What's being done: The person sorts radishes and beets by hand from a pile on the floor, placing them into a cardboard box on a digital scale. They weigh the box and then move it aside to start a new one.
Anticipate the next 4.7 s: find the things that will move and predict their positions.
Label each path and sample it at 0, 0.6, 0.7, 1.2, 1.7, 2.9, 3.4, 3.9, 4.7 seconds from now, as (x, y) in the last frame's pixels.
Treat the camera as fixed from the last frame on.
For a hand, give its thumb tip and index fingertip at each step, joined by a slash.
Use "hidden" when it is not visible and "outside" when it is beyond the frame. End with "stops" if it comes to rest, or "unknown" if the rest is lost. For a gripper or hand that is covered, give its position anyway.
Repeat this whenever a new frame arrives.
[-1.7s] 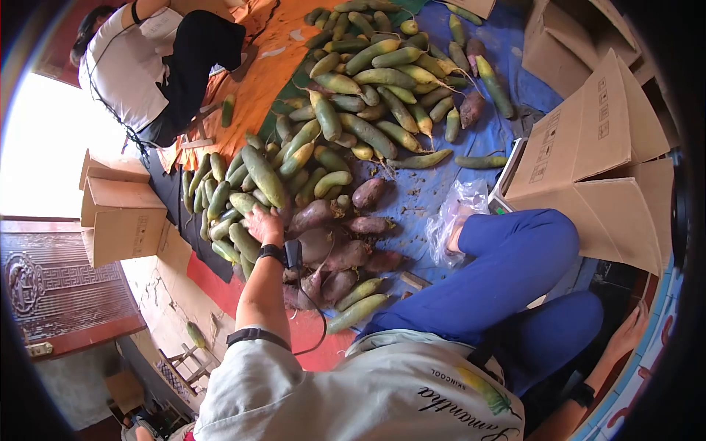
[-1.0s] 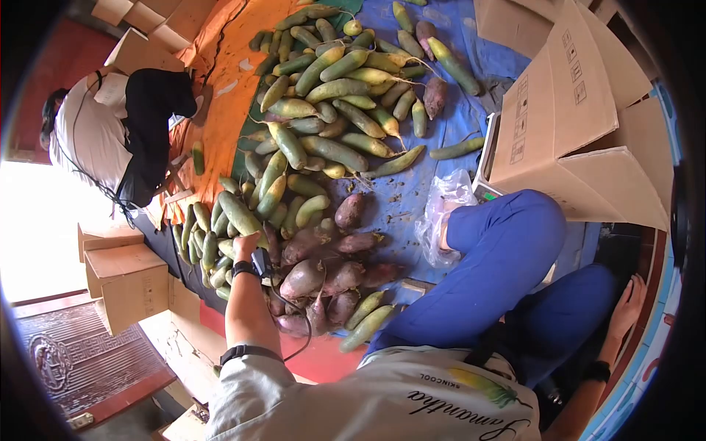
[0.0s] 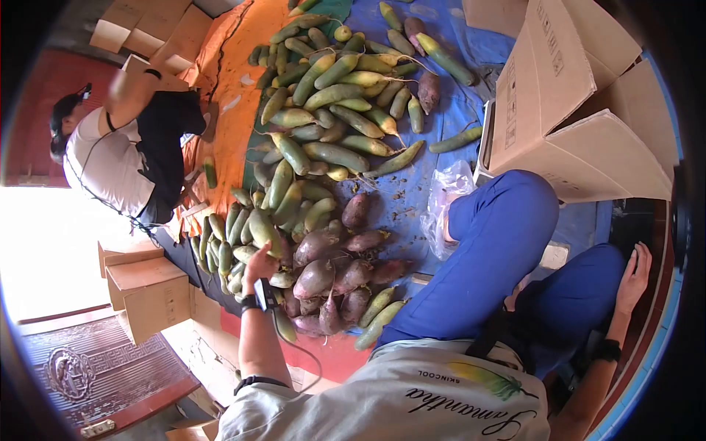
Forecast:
long green radish: (266, 233) (297, 233) (295, 232) (293, 211) (572, 164) (650, 146) hidden hidden hidden
left hand: (270, 248)/(272, 247) (300, 242)/(307, 238) (295, 238)/(304, 237) (278, 230)/(286, 226) (508, 271)/(503, 193) (540, 204)/(563, 202) (515, 215)/(546, 205) (298, 214)/(303, 211) (309, 221)/(307, 214)
right hand: (637, 254)/(639, 244) (636, 262)/(638, 253) (636, 266)/(638, 257) (636, 262)/(637, 253) (654, 280)/(667, 267) unknown

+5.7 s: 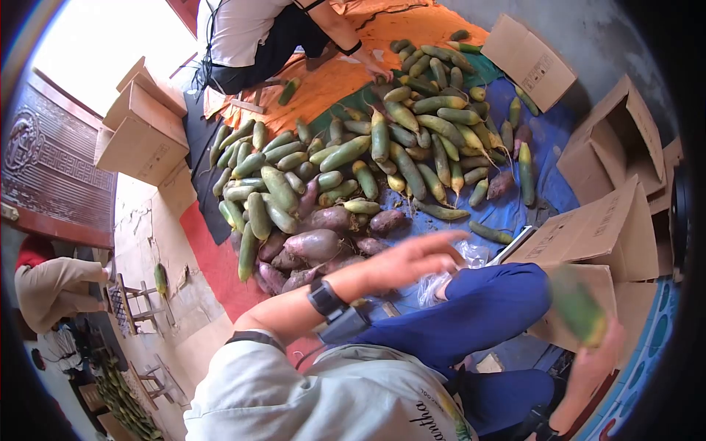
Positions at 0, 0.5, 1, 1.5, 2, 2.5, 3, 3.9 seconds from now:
green radish with a yellow end: (576, 305) (626, 323) hidden hidden hidden hidden hidden hidden
medium green radish: (259, 215) (258, 214) (256, 204) (266, 217) (424, 226) (556, 326) (634, 316) hidden
left hand: (446, 261)/(462, 240) (264, 233)/(256, 230) (263, 210)/(243, 197) (277, 224)/(263, 209) (428, 246)/(418, 204) (539, 302)/(553, 258) (355, 265)/(353, 261) (299, 203)/(284, 183)
right hand: (593, 336)/(612, 316) (628, 325)/(636, 325) (625, 358)/(631, 351) (610, 372)/(617, 366) (573, 347)/(591, 331) (553, 368)/(596, 348) (638, 332)/(649, 329) (601, 389)/(607, 386)

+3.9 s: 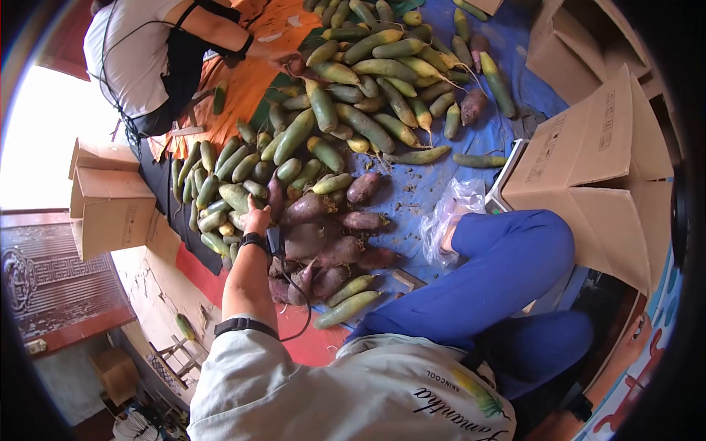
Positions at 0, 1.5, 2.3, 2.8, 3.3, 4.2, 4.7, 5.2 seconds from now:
thick pale green radish: (237, 200) (611, 296) hidden (653, 233) (654, 238) hidden hidden hidden
left hand: (268, 207)/(246, 193) (552, 357)/(587, 267) (616, 221)/(605, 159) (608, 213)/(595, 161) (593, 202)/(588, 157) (601, 189)/(594, 154) (579, 158)/(573, 108) unknown
right hand: (641, 319)/(647, 313) (623, 338)/(632, 311) unknown

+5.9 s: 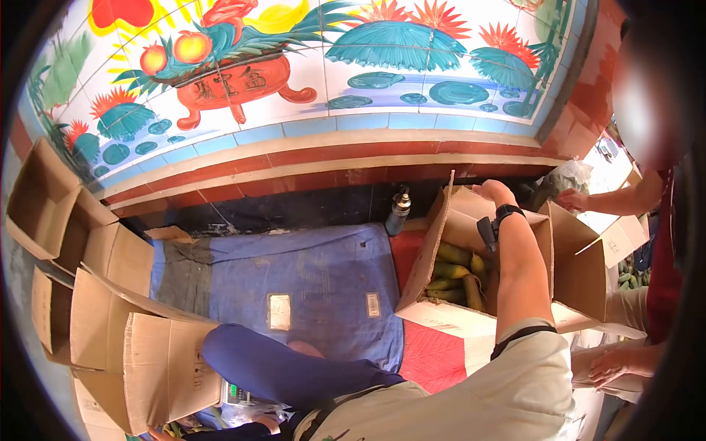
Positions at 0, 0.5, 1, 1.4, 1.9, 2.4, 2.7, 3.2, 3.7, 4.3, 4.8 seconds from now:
open cardboard box of radishes: (472, 268) (469, 274) (469, 275) (471, 275) (470, 275) (469, 275) (468, 276) (468, 276) (469, 275) (469, 275) (463, 283)
right hand: (472, 186)/(484, 191) (466, 225)/(472, 228) (478, 224)/(478, 222) (477, 227)/(477, 225) (477, 225)/(478, 223) (475, 228)/(476, 226) (471, 231)/(473, 230) (471, 232)/(470, 231) (471, 232)/(470, 230) (470, 234)/(469, 231) (470, 214)/(471, 214)

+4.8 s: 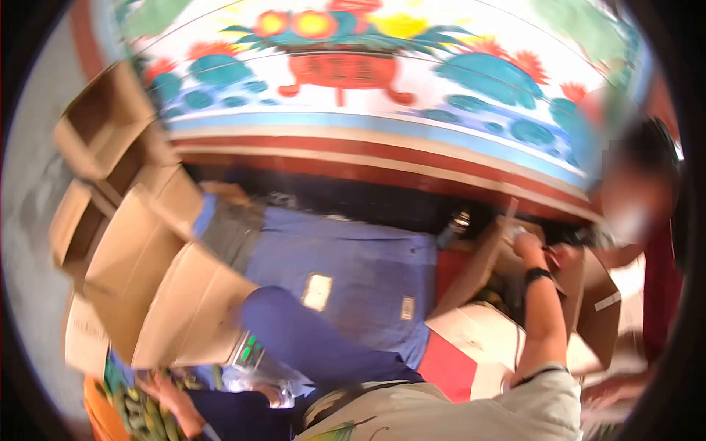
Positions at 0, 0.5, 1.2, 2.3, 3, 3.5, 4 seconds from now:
open cardboard box of radishes: (496, 305) (476, 324) (508, 307) hidden hidden hidden hidden
left hand: (164, 375)/(146, 368) (159, 374)/(139, 374) (157, 374)/(139, 371) outside (264, 434)/(265, 433) (266, 400)/(253, 406) (296, 402)/(299, 399)
right hand: (518, 243)/(519, 243) (403, 231)/(406, 230) (435, 306)/(436, 305) (249, 266)/(247, 262) stops

